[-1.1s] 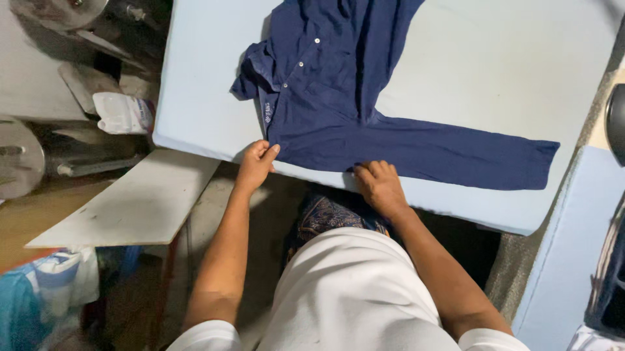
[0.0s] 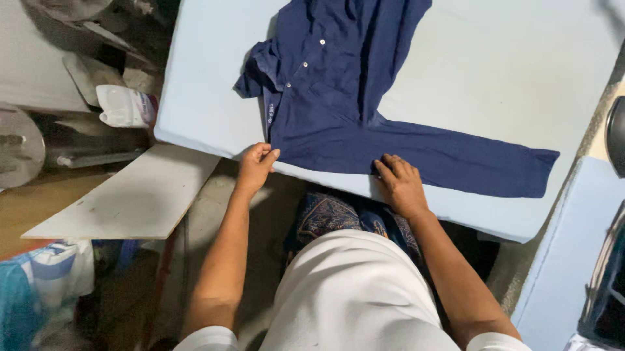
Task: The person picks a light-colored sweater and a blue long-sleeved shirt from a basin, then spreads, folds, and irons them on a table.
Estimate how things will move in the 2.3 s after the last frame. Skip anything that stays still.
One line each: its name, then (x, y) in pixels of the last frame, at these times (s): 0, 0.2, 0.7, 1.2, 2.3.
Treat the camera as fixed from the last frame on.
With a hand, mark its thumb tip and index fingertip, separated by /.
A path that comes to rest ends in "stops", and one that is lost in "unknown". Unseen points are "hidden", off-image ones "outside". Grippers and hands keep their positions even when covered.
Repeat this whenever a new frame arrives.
left hand: (278, 152)/(275, 150) (280, 141)/(277, 141) (304, 78)/(295, 85) (284, 134)/(274, 139) (282, 147)/(274, 146)
right hand: (378, 181)/(376, 162) (411, 181)/(411, 163) (428, 158)/(433, 159) (426, 174)/(427, 169) (380, 124)/(384, 119)

